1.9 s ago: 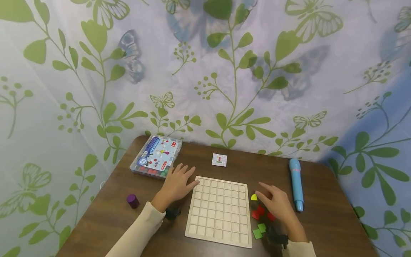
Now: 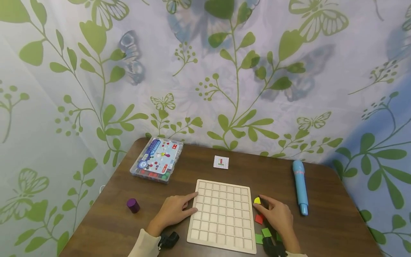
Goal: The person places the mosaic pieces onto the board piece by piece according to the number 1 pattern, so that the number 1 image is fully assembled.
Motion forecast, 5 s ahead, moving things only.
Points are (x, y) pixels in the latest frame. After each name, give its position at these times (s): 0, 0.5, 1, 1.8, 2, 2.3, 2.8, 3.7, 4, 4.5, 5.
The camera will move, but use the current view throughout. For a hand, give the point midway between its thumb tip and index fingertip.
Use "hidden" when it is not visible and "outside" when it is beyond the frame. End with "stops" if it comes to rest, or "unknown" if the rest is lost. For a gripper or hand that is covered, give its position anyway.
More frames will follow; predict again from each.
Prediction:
yellow quarter-circle mosaic piece: (258, 201) (257, 200) (257, 201) (258, 201) (258, 201) (257, 201) (258, 199) (247, 193) (237, 189) (227, 185) (223, 187)
right hand: (261, 201) (260, 202) (260, 201) (260, 201) (260, 202) (260, 202) (260, 200) (249, 193) (238, 190) (229, 187) (225, 187)

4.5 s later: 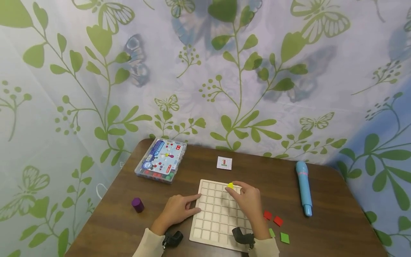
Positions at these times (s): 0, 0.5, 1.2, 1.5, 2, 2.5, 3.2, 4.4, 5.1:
yellow quarter-circle mosaic piece: (231, 186) (227, 187) (220, 192) stops
right hand: (232, 187) (228, 187) (222, 193) (221, 194) (220, 194) (220, 193) (221, 194) (233, 197) (262, 213)

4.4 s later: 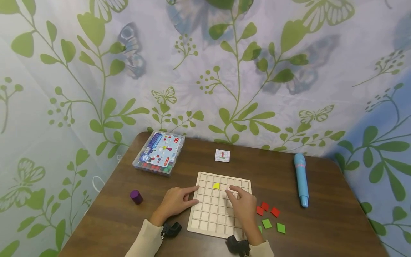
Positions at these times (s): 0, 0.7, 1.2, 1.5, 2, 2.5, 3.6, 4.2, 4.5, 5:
right hand: (230, 190) (259, 206) (285, 216) (284, 216) (283, 216) (281, 216) (280, 216) (281, 215) (282, 214) (276, 206)

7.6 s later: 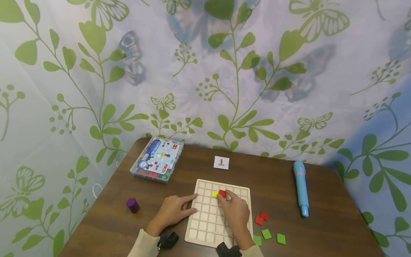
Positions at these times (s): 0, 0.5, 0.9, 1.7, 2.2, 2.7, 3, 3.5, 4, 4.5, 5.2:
right hand: (225, 194) (225, 195) (225, 195) (225, 195) (225, 195) (225, 195) (225, 195) (227, 196) (242, 205) (266, 211) (273, 216)

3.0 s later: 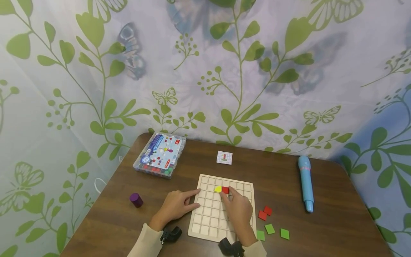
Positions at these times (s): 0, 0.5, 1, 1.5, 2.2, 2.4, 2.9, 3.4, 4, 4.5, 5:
right hand: (228, 191) (230, 192) (245, 201) (270, 207) (277, 212) (277, 212) (275, 213) (275, 213) (275, 213) (277, 212) (272, 209)

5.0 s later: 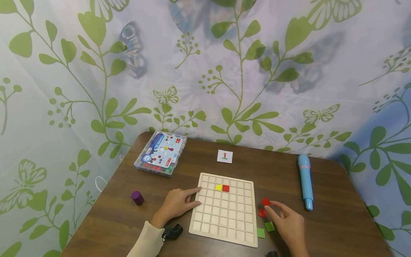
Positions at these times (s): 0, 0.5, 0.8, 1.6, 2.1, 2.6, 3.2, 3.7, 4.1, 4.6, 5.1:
red square mosaic piece: (265, 203) (254, 204) (249, 200) (234, 194) (227, 195) stops
right hand: (272, 207) (260, 207) (255, 204) (239, 197) (231, 199) (230, 199) (230, 198) (230, 198) (230, 198) (231, 197) (249, 200)

